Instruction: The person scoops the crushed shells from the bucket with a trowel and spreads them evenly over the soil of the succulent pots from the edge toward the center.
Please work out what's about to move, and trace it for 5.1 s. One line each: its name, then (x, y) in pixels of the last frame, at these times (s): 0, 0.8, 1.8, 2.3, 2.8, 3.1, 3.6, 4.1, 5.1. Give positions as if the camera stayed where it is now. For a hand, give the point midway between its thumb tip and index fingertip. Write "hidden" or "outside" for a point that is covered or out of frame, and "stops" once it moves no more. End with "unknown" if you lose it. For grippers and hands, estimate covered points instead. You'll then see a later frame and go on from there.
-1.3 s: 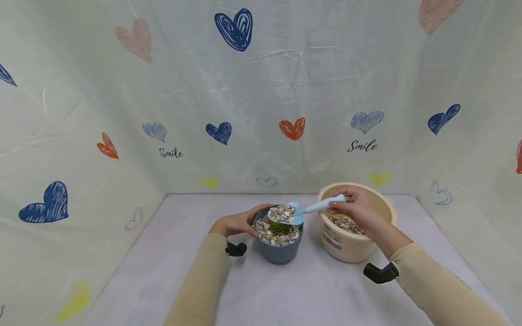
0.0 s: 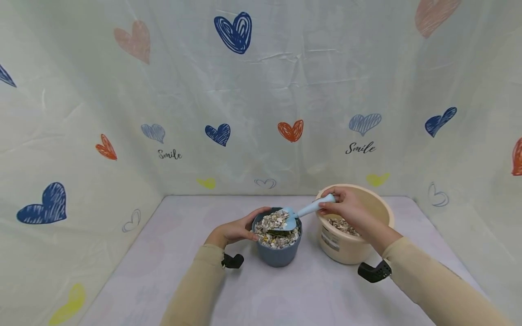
light blue trowel: (301, 212) (294, 213) (290, 213) (287, 211) (289, 209) (288, 208) stops
right hand: (319, 203) (309, 203) (301, 202) (296, 197) (297, 195) (295, 193) (294, 191) (293, 190) (293, 186)

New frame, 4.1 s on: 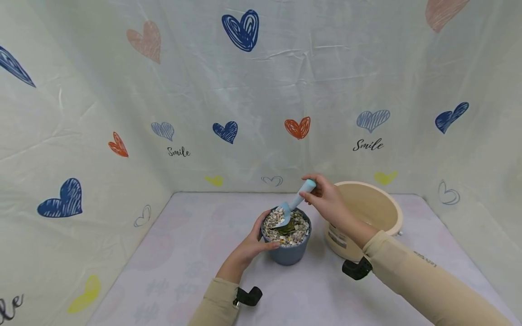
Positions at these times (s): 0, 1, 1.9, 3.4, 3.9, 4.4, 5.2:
left hand: (272, 227) (275, 229) (281, 231) (279, 229) (282, 227) stops

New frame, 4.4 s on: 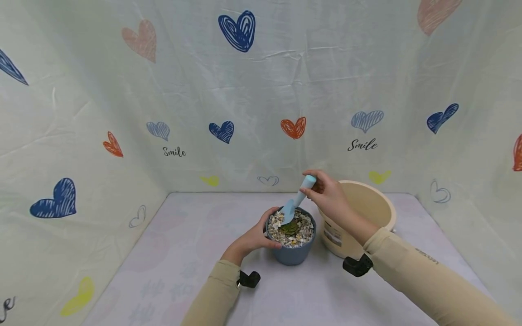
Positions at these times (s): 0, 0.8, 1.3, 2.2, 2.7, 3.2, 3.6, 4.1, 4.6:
light blue trowel: (298, 199) (295, 198) (295, 198) (301, 197) (307, 195) (320, 195) (338, 192) (358, 192) (372, 207)
right hand: (301, 183) (296, 182) (298, 181) (304, 180) (309, 179) (326, 177) (349, 175) (375, 176) (388, 190)

